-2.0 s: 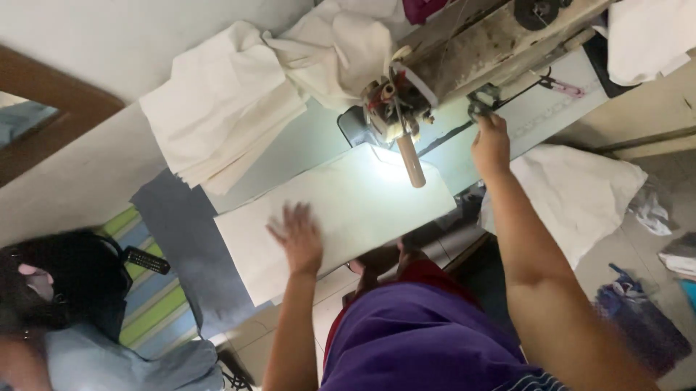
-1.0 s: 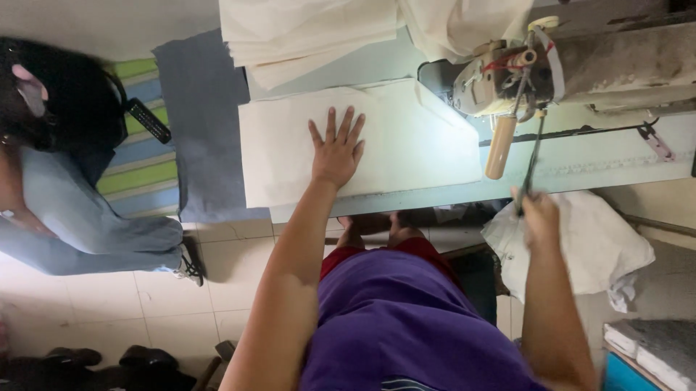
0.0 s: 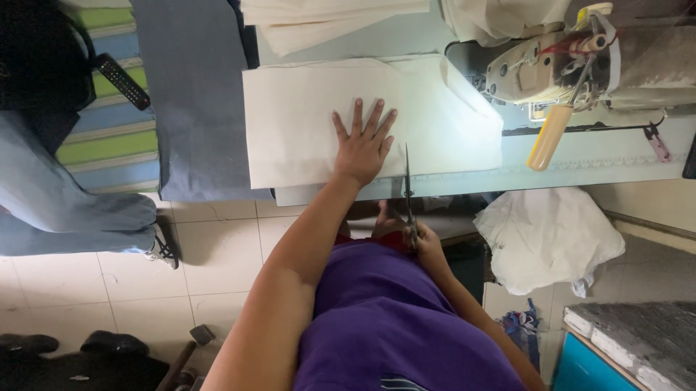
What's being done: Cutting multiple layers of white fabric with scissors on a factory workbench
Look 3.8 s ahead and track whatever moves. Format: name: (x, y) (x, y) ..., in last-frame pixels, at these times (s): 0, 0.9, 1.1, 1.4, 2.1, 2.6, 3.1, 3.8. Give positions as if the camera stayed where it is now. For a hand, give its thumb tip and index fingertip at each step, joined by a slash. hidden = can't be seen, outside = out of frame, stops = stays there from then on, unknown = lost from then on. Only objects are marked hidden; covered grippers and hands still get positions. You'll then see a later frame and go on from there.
large metal scissors: (409, 198) (407, 168) (408, 169) (404, 151) (406, 134) (406, 115) (422, 107) (484, 212)
folded white fabric: (368, 122) (363, 122) (364, 125) (359, 125) (357, 123) (348, 124) (325, 131) (342, 124)
left hand: (391, 138)/(396, 112) (389, 140)/(389, 113) (388, 113)/(389, 93) (392, 105)/(394, 75) (396, 107)/(396, 74) (395, 107)/(394, 74) (397, 109)/(395, 75) outside
right hand: (404, 228)/(405, 235) (398, 197)/(413, 211) (399, 194)/(407, 205) (392, 175)/(408, 190) (399, 156)/(407, 175) (398, 137)/(406, 154) (411, 134)/(415, 146) (473, 232)/(474, 237)

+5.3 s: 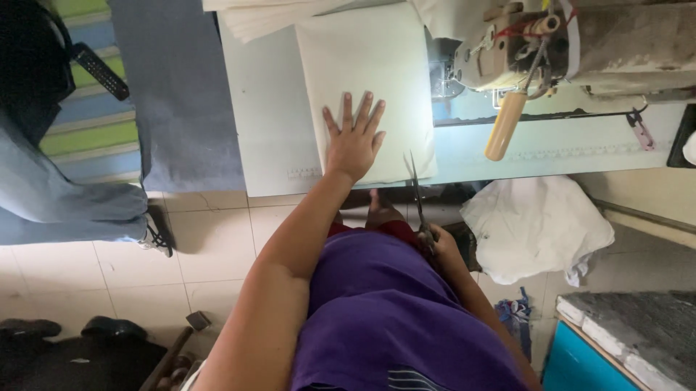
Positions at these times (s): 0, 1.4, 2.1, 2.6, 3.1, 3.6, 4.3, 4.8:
large metal scissors: (419, 203) (417, 206) (415, 206) (415, 207) (415, 208) (412, 203) (410, 193) (409, 188)
folded white fabric: (367, 96) (363, 97) (365, 99) (364, 99) (364, 103) (363, 108) (364, 120) (366, 130)
left hand: (383, 132)/(383, 103) (391, 147)/(396, 117) (400, 161)/(396, 117) (400, 162)/(396, 118) (400, 163)/(396, 122) (399, 166)/(395, 125) (398, 176)/(391, 134) (397, 183)/(392, 141)
right hand: (415, 231)/(419, 239) (412, 234)/(414, 238) (408, 232)/(410, 240) (408, 234)/(412, 241) (405, 233)/(412, 242) (402, 228)/(410, 237) (400, 220)/(407, 229) (400, 214)/(406, 224)

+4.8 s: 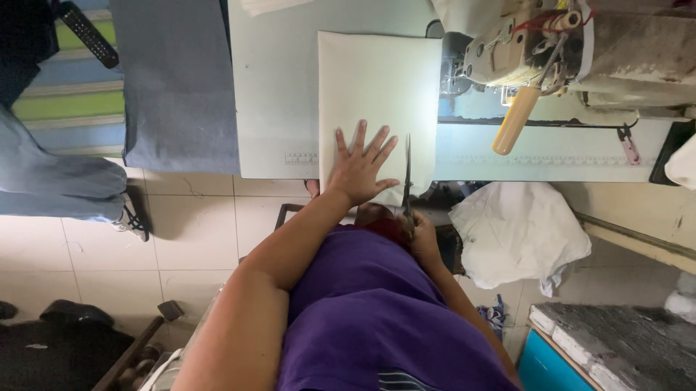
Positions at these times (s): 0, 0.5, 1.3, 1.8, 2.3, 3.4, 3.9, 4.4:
folded white fabric: (377, 119) (379, 123) (377, 136) (377, 138) (377, 140) (374, 153) (372, 158) (366, 164)
left hand: (398, 180)/(396, 137) (392, 142)/(394, 111) (391, 131)/(395, 105) (395, 149)/(398, 118) (392, 136)/(399, 109) (397, 171)/(398, 136) (394, 180)/(397, 146) (393, 185)/(398, 154)

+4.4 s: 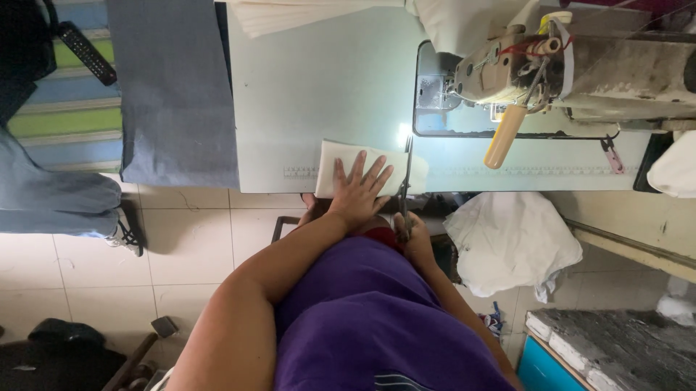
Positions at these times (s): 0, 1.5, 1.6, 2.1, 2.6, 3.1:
large metal scissors: (405, 188) (477, 205) (471, 210) (427, 207) (407, 206) (415, 193)
folded white fabric: (363, 176) (343, 129) (345, 131) (352, 124) (358, 127) (364, 130)
left hand: (390, 196)/(394, 166) (369, 114)/(376, 89) (346, 98)/(335, 66) (357, 155)/(365, 147) (378, 167)/(373, 149) (376, 179)/(388, 150)
right hand: (396, 211)/(400, 227) (450, 221)/(451, 234) (443, 227)/(446, 239) (416, 237)/(410, 232) (428, 239)/(424, 234) (429, 229)/(410, 233)

